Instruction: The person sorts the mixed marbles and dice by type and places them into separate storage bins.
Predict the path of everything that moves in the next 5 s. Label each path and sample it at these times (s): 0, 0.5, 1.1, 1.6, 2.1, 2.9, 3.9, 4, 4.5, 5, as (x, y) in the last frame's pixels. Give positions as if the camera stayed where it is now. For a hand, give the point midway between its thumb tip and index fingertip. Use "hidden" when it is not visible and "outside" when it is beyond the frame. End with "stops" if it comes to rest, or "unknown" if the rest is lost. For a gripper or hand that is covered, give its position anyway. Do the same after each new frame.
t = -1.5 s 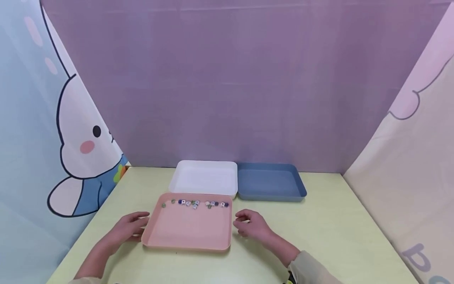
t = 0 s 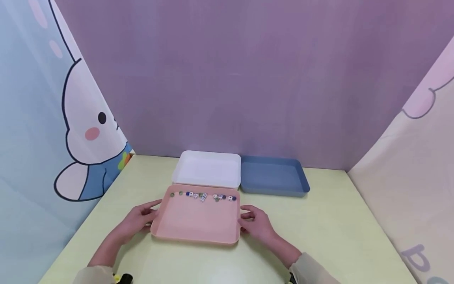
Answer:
pink tray: (199, 215) (205, 216) (213, 215) (216, 214) (221, 214) (232, 214) (238, 215) stops
left hand: (158, 207) (165, 208) (174, 206) (177, 205) (182, 206) (193, 206) (199, 207) stops
right hand: (238, 215) (244, 216) (252, 216) (255, 215) (260, 214) (272, 214) (277, 215) (277, 215) (278, 215) (277, 210)

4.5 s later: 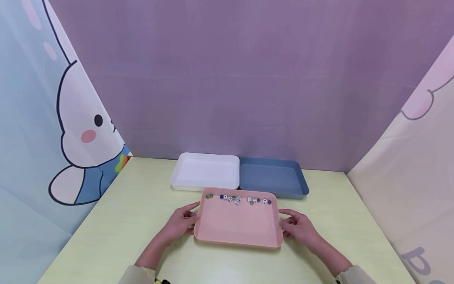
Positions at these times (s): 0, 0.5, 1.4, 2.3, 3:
white die: (226, 197) (226, 197) (226, 197) (223, 197) (232, 176)
right hand: (278, 217) (277, 212) (229, 196) (224, 197) (230, 179)

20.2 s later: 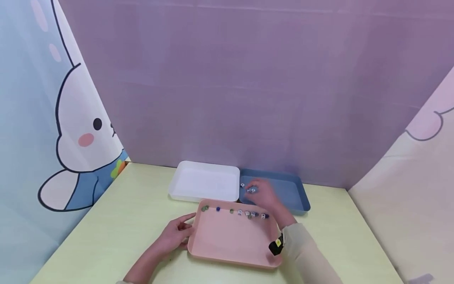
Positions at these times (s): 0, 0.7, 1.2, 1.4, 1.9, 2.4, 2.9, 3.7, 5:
white die: (240, 212) (240, 212) (239, 213) (239, 213) (240, 213) (240, 211) (244, 203) (254, 196) (269, 185)
right hand: (244, 193) (239, 208) (240, 213) (240, 214) (239, 215) (238, 213) (242, 205) (253, 197) (268, 187)

